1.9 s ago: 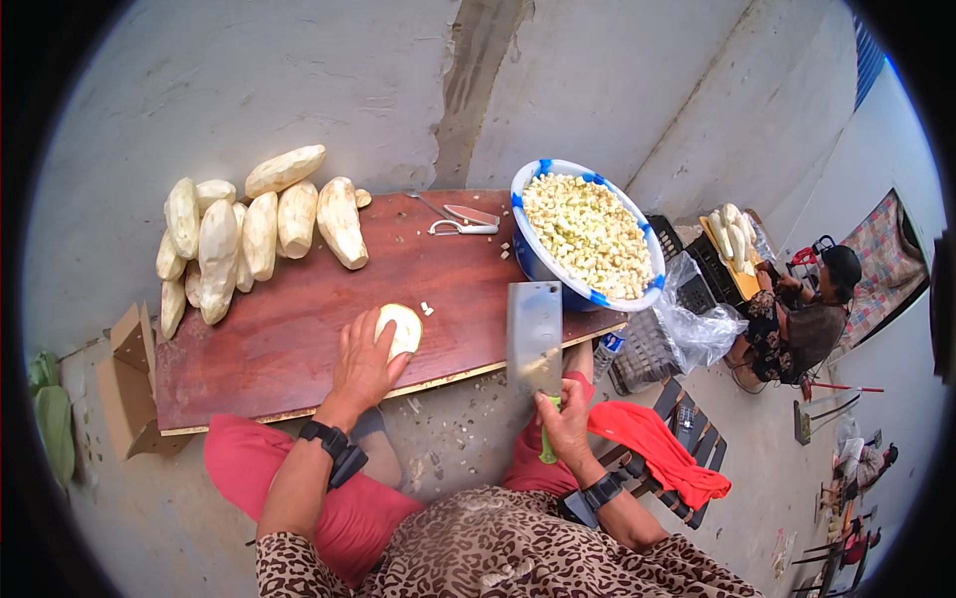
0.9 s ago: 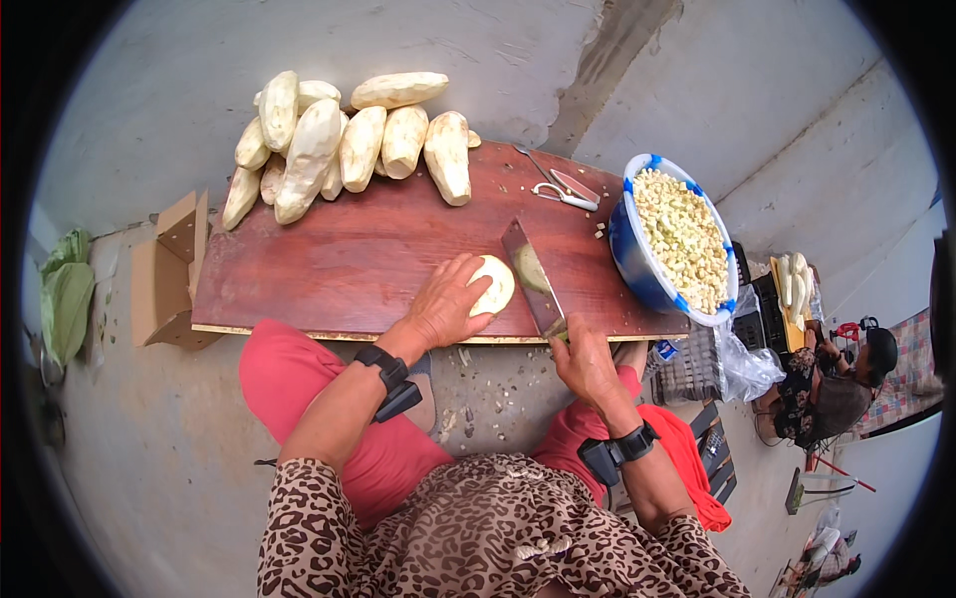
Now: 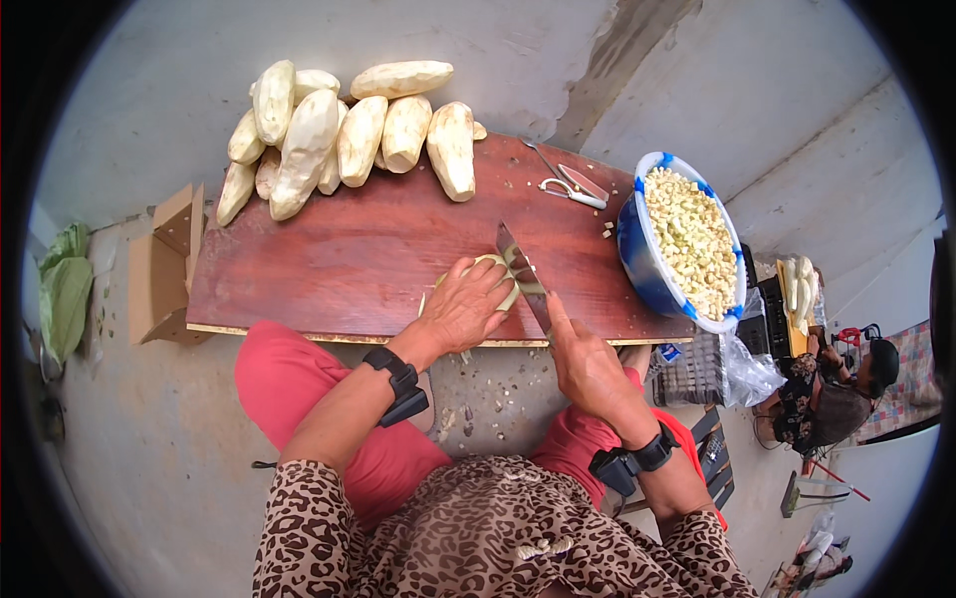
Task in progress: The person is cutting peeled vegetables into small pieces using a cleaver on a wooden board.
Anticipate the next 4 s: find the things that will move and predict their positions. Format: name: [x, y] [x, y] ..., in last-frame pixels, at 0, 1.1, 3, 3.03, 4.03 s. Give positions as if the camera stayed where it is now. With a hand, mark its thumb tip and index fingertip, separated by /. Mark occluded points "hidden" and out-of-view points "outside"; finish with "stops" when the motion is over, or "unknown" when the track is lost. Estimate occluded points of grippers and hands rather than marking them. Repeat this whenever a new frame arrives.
cleaver with green handle: [526, 283] [517, 277] [515, 279] [514, 283] [503, 288]
left hand: [500, 314]/[512, 285] [501, 315]/[508, 285] [495, 320]/[497, 290] stops

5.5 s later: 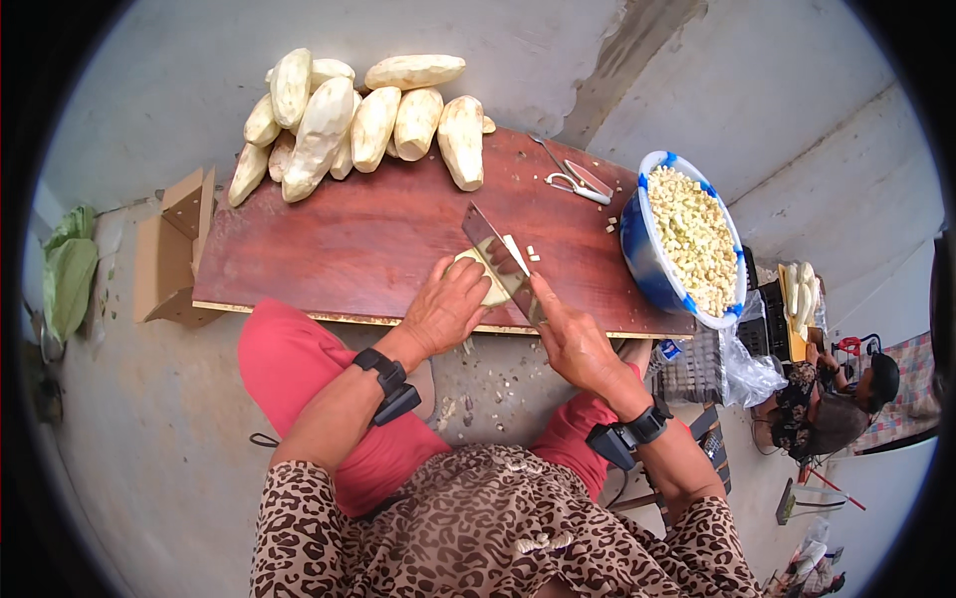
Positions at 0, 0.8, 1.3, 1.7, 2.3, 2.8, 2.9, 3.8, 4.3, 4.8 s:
cleaver with green handle: [505, 269] [506, 263] [504, 277] [500, 257] [493, 259] [495, 274] [493, 275] [489, 273] [484, 270] [483, 253]
right hand: [545, 326]/[538, 276] [539, 323]/[537, 274] [546, 340]/[539, 290] [531, 318]/[532, 266] [530, 322]/[522, 272] [540, 336]/[530, 284] [538, 338]/[524, 286] [529, 332]/[519, 280] [527, 328]/[522, 276] [517, 317]/[513, 264]

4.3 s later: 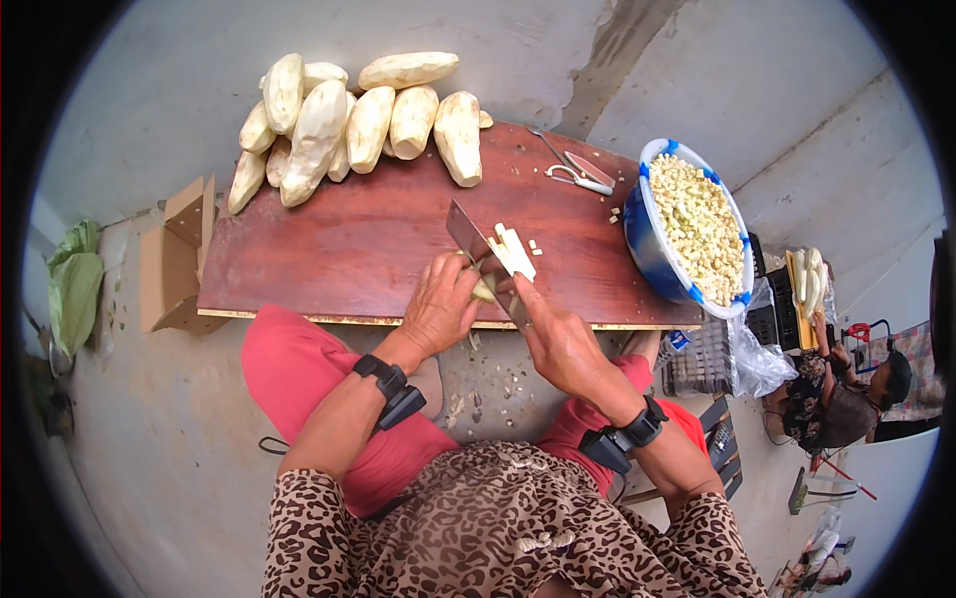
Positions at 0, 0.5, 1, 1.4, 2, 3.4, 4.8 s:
cleaver with green handle: [487, 266] [486, 249] [487, 266] [482, 246] [473, 256] [499, 255] [598, 277]
left hand: [475, 301]/[477, 274] [480, 298]/[479, 275] [479, 297]/[478, 269] [474, 297]/[476, 273] [468, 298]/[470, 276] [453, 267]/[449, 245] [454, 239]/[437, 225]
right hand: [533, 324]/[525, 272] [523, 312]/[517, 259] [532, 328]/[521, 275] [519, 303]/[514, 250] [516, 321]/[504, 263] [526, 314]/[531, 256] [602, 312]/[616, 281]

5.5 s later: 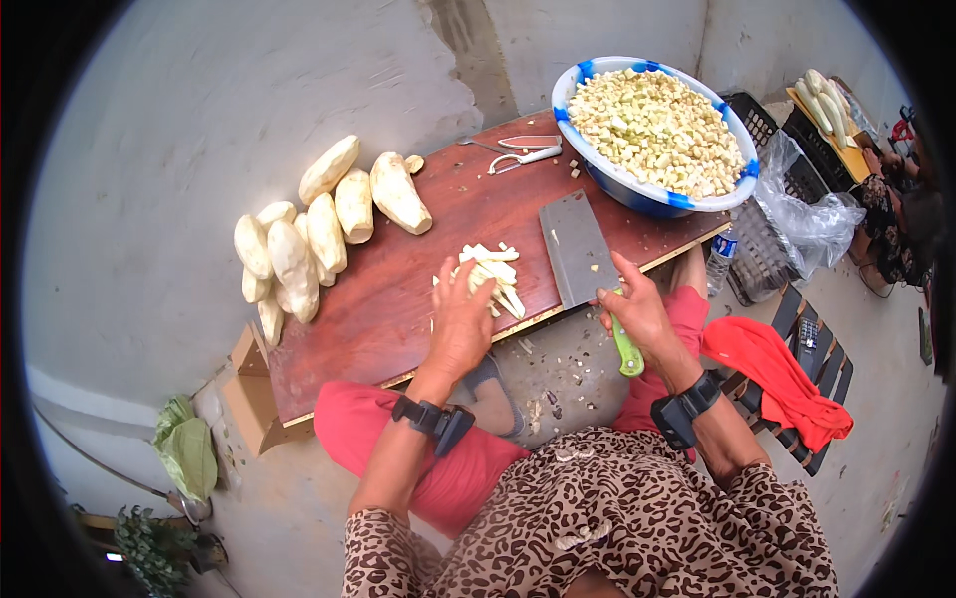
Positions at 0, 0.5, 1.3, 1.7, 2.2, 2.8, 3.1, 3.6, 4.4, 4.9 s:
cleaver with green handle: [583, 262] [583, 271] [581, 272] [584, 272] [585, 276] [583, 276] [584, 276] [575, 274] [554, 292] [544, 294]
left hand: [480, 310]/[487, 280] [511, 310]/[510, 304] [472, 277]/[475, 272] [498, 328]/[499, 259] [506, 314]/[515, 269] [501, 315]/[497, 274] [502, 302]/[493, 267] [507, 289]/[479, 259] [501, 320]/[463, 262] [499, 302]/[463, 259]
right hand: [597, 296]/[610, 254] [596, 305]/[610, 262] [596, 307]/[609, 266] [600, 311]/[612, 268] [601, 316]/[612, 275] [600, 313]/[614, 272] [598, 314]/[611, 271] [593, 318]/[605, 269] [583, 346]/[584, 292] [582, 344]/[573, 289]

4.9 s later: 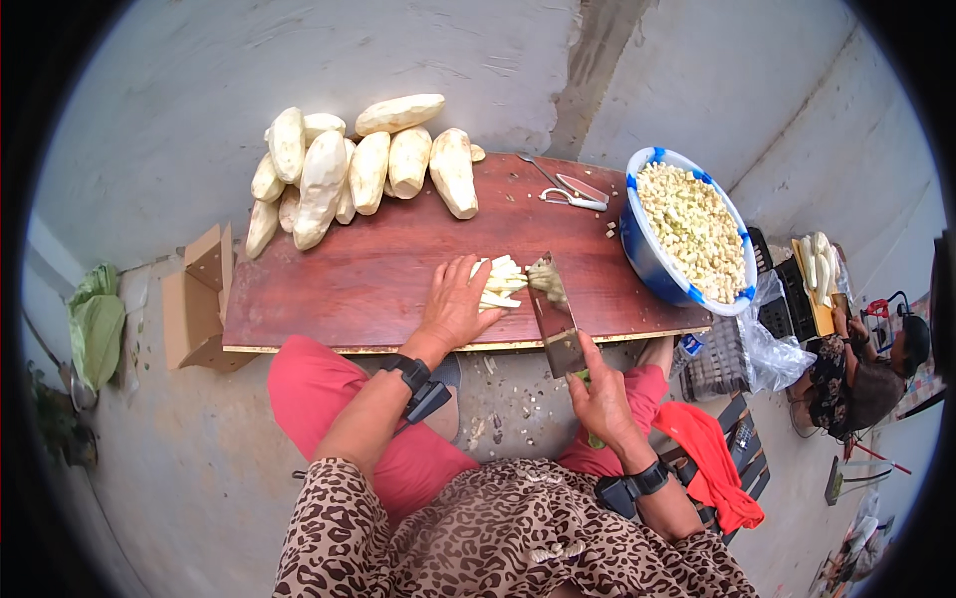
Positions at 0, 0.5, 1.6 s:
cleaver with green handle: [557, 324] [562, 328] [562, 347]
right hand: [572, 381]/[586, 330] [576, 385]/[589, 335] [580, 404]/[591, 353]

